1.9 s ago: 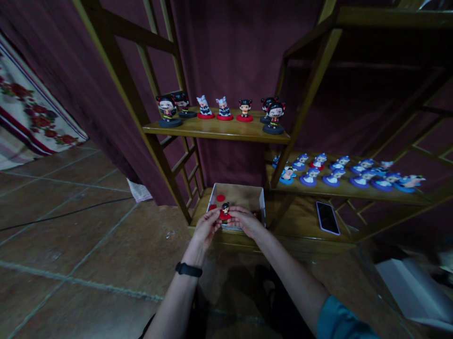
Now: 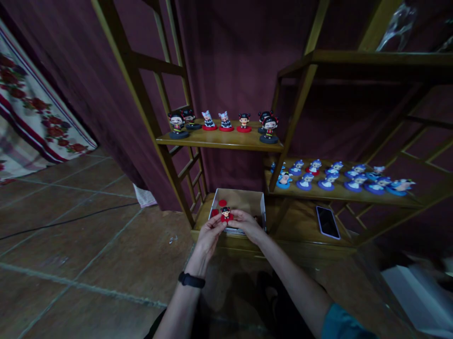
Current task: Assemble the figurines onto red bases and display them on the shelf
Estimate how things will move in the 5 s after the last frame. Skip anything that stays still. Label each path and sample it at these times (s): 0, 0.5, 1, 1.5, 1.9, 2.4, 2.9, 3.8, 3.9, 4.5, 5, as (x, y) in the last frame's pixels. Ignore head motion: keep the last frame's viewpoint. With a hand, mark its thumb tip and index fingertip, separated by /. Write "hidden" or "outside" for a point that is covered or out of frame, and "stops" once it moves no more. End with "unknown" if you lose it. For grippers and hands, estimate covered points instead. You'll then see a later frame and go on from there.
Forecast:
black-haired figurine on red base: (226, 216) (232, 238) (243, 272) (246, 279) (242, 273) (242, 270) (245, 268) (244, 271) (244, 271) (241, 267) (242, 266)
left hand: (227, 224)/(224, 214) (230, 248)/(228, 238) (240, 283)/(238, 270) (244, 286)/(241, 270) (240, 279)/(239, 269) (238, 274)/(237, 267) (239, 274)/(237, 266) (236, 269)/(235, 261) (236, 270)/(237, 262) (238, 272)/(236, 269) (239, 272)/(236, 266)
right hand: (228, 224)/(227, 214) (237, 251)/(234, 238) (251, 291)/(245, 273) (255, 291)/(250, 270) (251, 281)/(247, 270) (251, 280)/(246, 267) (253, 275)/(250, 265) (252, 278)/(251, 269) (252, 276)/(251, 267) (253, 271)/(250, 264) (253, 272)/(249, 264)

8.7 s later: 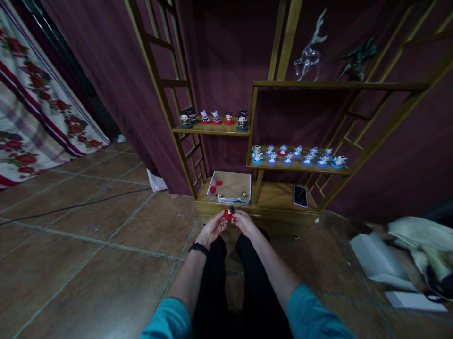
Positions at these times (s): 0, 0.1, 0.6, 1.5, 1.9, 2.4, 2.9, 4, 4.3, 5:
black-haired figurine on red base: (229, 214) (229, 214) (228, 213) (227, 213) (228, 213) (228, 214) (218, 154) (203, 126) (199, 120) (200, 122)
left hand: (224, 213)/(227, 214) (224, 213)/(226, 215) (225, 215)/(226, 215) (224, 214)/(225, 212) (224, 215)/(224, 213) (225, 216)/(223, 214) (217, 215)/(216, 211) stops
right hand: (232, 215)/(232, 213) (232, 216)/(231, 213) (232, 214)/(231, 211) (232, 215)/(230, 211) (229, 218)/(228, 211) (226, 223)/(226, 215) (214, 162)/(218, 151) unknown

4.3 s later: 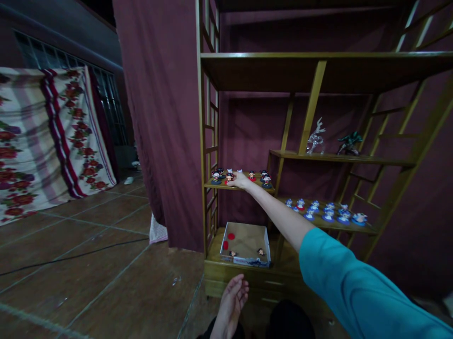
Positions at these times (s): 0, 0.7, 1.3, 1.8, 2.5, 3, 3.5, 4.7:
round red base: (226, 245) (226, 245) (226, 245) (226, 245) (236, 240) (238, 243) (231, 242) (238, 241)
small black-haired figurine: (260, 252) (260, 252) (260, 252) (260, 252) hidden hidden hidden (242, 237)
left hand: (242, 284)/(242, 277) (245, 283)/(245, 278) (234, 270)/(232, 264) (222, 245)/(218, 242) (231, 238)/(230, 236) (237, 239)/(235, 238) (231, 241)/(229, 240) (238, 240)/(236, 239)
right hand: (227, 186)/(228, 180) (243, 190)/(241, 178) (261, 249)/(258, 246) (236, 244)/(233, 242) (238, 238)/(234, 239) (241, 235)/(238, 239) (259, 248)/(257, 248) (241, 238)/(240, 233)

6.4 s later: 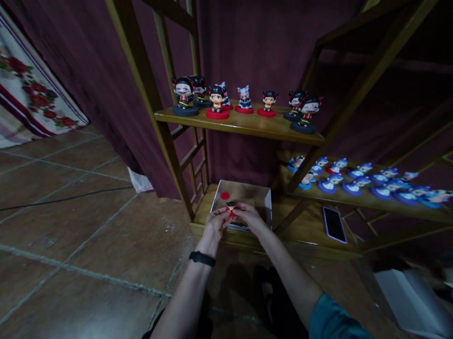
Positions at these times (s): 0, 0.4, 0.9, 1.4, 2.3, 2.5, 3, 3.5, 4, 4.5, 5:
small black-haired figurine: (231, 207) (230, 205) (231, 201) (230, 201) (229, 203) (229, 203) (230, 203) (229, 204) (234, 206) (239, 208) (241, 211)

